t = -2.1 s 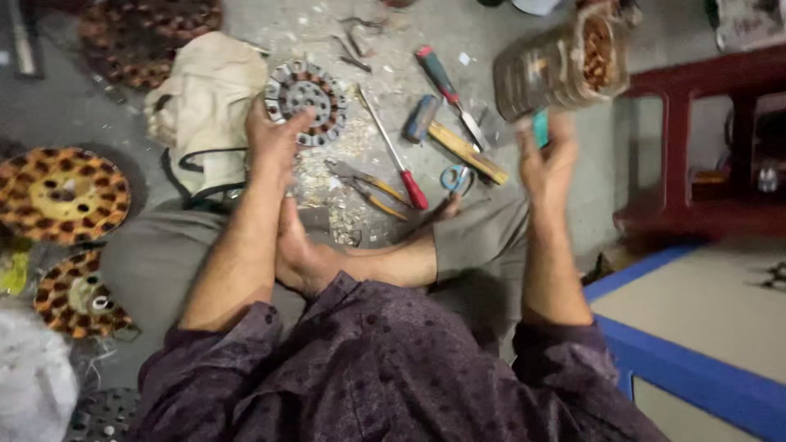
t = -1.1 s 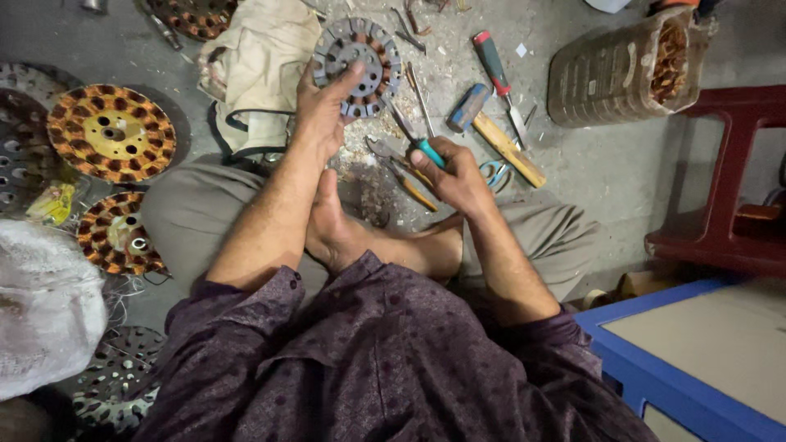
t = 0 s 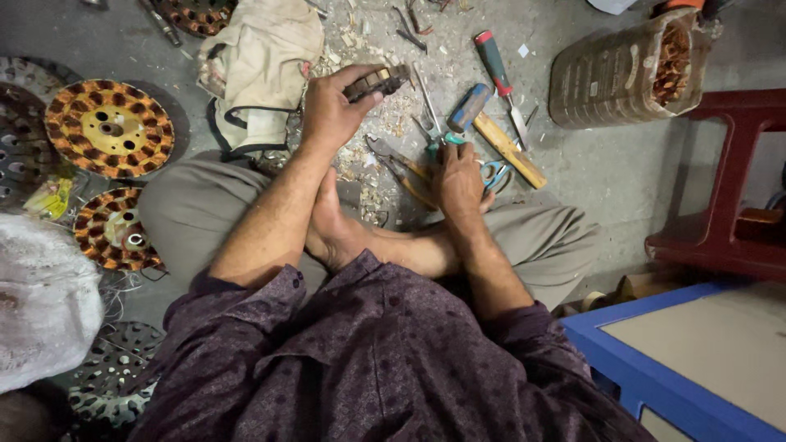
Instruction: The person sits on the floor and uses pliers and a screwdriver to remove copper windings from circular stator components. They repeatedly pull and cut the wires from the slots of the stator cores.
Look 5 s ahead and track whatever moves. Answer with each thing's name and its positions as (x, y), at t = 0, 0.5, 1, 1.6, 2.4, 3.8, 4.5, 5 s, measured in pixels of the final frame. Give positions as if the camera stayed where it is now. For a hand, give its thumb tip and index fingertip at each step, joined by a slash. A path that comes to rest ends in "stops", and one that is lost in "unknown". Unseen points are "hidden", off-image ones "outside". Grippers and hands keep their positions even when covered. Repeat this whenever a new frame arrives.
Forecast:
small grey stator core: (377, 82) (374, 57) (386, 110) (388, 111) (388, 120) (386, 110) (397, 139) (390, 134)
long red-handled screwdriver: (432, 113) (464, 104) (492, 154) (466, 136) (453, 166) (436, 113) (566, 98) (553, 125)
left hand: (381, 96)/(377, 66) (377, 69)/(374, 38) (387, 123)/(388, 100) (390, 123)/(395, 102) (385, 133)/(385, 113) (387, 96)/(379, 93) (396, 116)/(394, 115) (374, 99)/(376, 110)
right hand: (437, 166)/(445, 148) (483, 164)/(474, 123) (530, 156)/(545, 157) (497, 140)/(503, 132) (478, 170)/(483, 168) (453, 98)/(462, 100) (635, 92)/(683, 58) (619, 100)/(642, 92)

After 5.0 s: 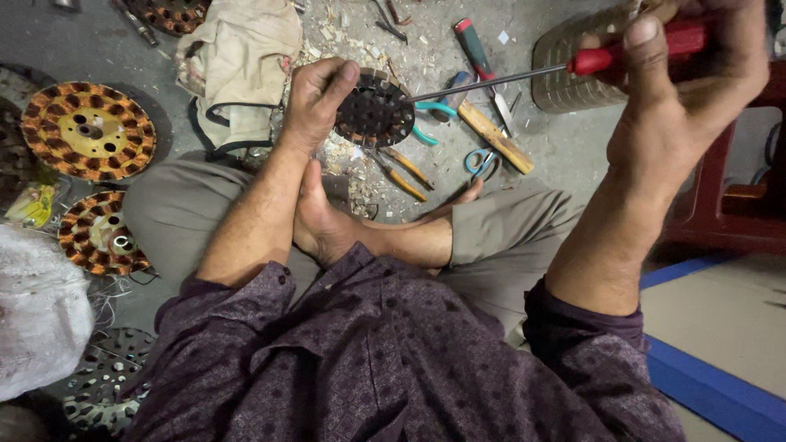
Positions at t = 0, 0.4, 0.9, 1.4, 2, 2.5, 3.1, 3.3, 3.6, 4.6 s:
small grey stator core: (373, 110) (370, 118) (365, 122) (347, 94) (362, 97) (343, 72) (348, 77) (349, 80) (351, 82) (356, 84)
long red-handled screwdriver: (559, 68) (522, 67) (487, 107) (545, 56) (447, 96) (423, 87) stops
yellow-handled pliers: (398, 169) (398, 169) (398, 169) (398, 169) (398, 169) (379, 152) (377, 128) (379, 128) (378, 124) (380, 134)
left hand: (353, 69)/(357, 86) (374, 90)/(366, 88) (370, 94)/(358, 97) (353, 65)/(336, 72) (357, 111)/(365, 84) (339, 85)/(334, 57) (343, 93)/(349, 64) (346, 95)/(352, 68) (345, 97)/(353, 71) (354, 100)/(346, 71)
right hand: (636, 26)/(663, 13) (582, 16)/outside (527, 78)/(553, 77) (613, 44)/(628, 42) (416, 150)/(427, 150) (384, 181)/(397, 171) (376, 151)/(367, 132) (378, 150)/(371, 132) (370, 150)/(376, 137) (373, 163)/(380, 165)

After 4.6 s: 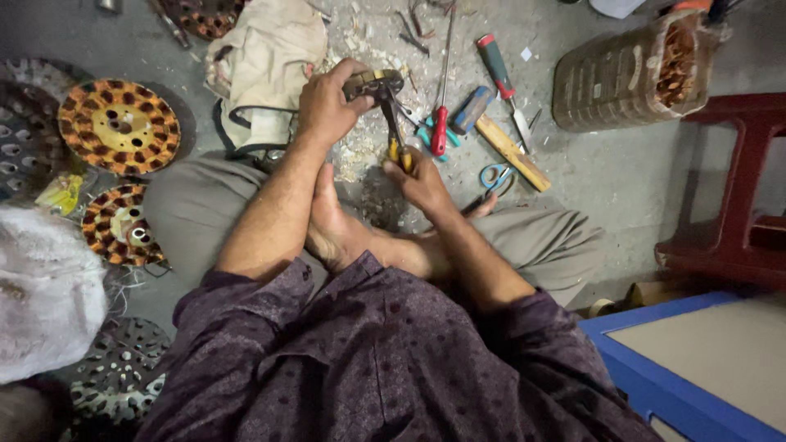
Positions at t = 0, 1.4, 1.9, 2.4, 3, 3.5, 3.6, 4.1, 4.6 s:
yellow-handled pliers: (394, 135) (396, 135) (396, 141) (392, 149) (400, 143) (392, 149) (393, 147) stops
left hand: (371, 100)/(364, 71) (371, 101)/(371, 84) (378, 104)/(371, 78) (378, 104)/(371, 77) (381, 106)/(377, 81) (380, 109)/(379, 85) stops
right hand: (386, 164)/(392, 166) (394, 157)/(408, 147) (382, 159)/(395, 178) (404, 159)/(392, 163) (406, 159)/(406, 157) (379, 164)/(392, 181) (384, 162)/(390, 176) (404, 168)/(390, 163) (400, 163)/(410, 148)

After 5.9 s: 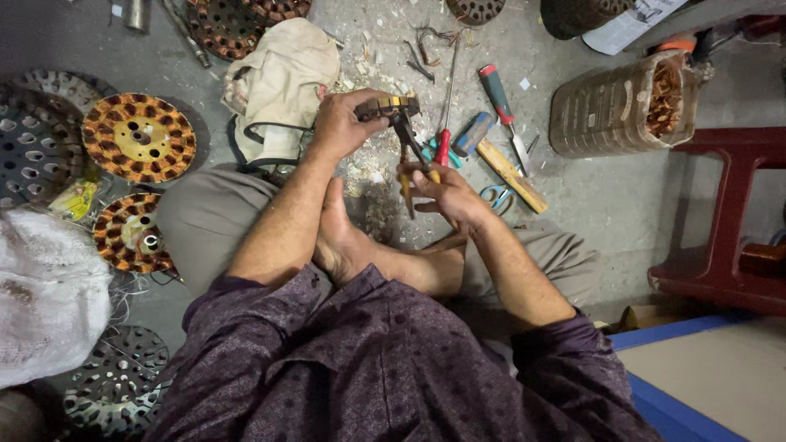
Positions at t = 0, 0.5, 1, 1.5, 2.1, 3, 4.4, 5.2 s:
yellow-handled pliers: (410, 157) (410, 161) (407, 157) (420, 190) (407, 167) (407, 159) stops
left hand: (385, 126)/(384, 98) (390, 125)/(392, 99) (382, 116)/(379, 86) (382, 108)/(374, 79) (381, 118)/(383, 91) (380, 118)/(388, 100) stops
right hand: (414, 175)/(405, 169) (399, 178)/(406, 196) (408, 177)/(411, 176) (424, 186)/(401, 179) (404, 180)/(400, 182) (405, 173)/(403, 184) (408, 178)/(414, 164) (411, 177)/(403, 177)

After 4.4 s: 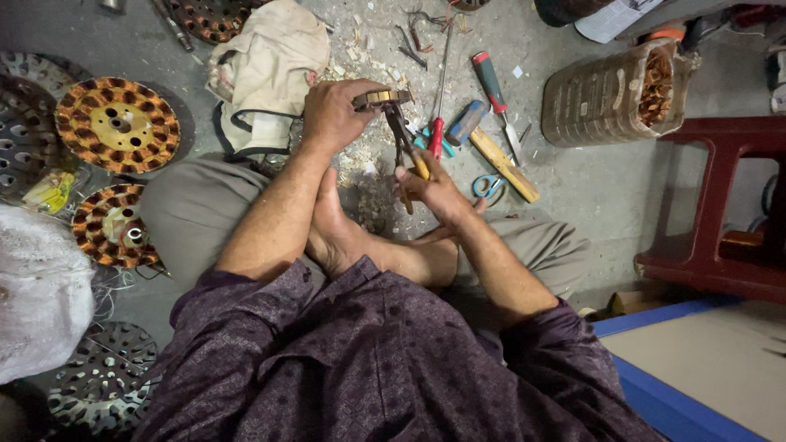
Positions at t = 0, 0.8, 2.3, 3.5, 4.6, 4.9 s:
right hand: (400, 170)/(406, 156) (403, 169)/(395, 169) (399, 169)/(397, 172) (391, 173)/(394, 192) (406, 169)/(405, 158) (406, 165)/(392, 180)

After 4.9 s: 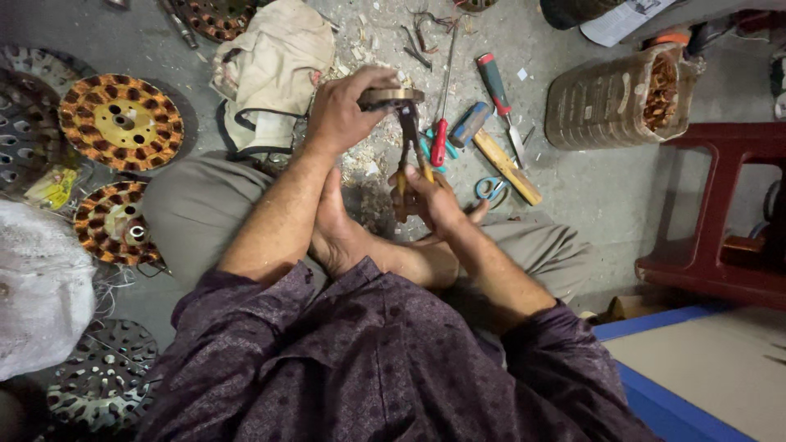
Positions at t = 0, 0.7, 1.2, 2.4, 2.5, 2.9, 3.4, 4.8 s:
left hand: (392, 109)/(391, 75) (389, 115)/(385, 88) (387, 118)/(387, 92) (386, 115)/(382, 90) (386, 114)/(382, 89) (382, 117)/(386, 93) (383, 113)/(391, 94) (380, 108)/(380, 86)
right hand: (410, 167)/(395, 182) (410, 171)/(394, 171) (414, 171)/(407, 164) (406, 169)/(406, 173) (402, 177)/(393, 171) (403, 174)/(391, 163) (407, 168)/(412, 156) (398, 162)/(402, 182)

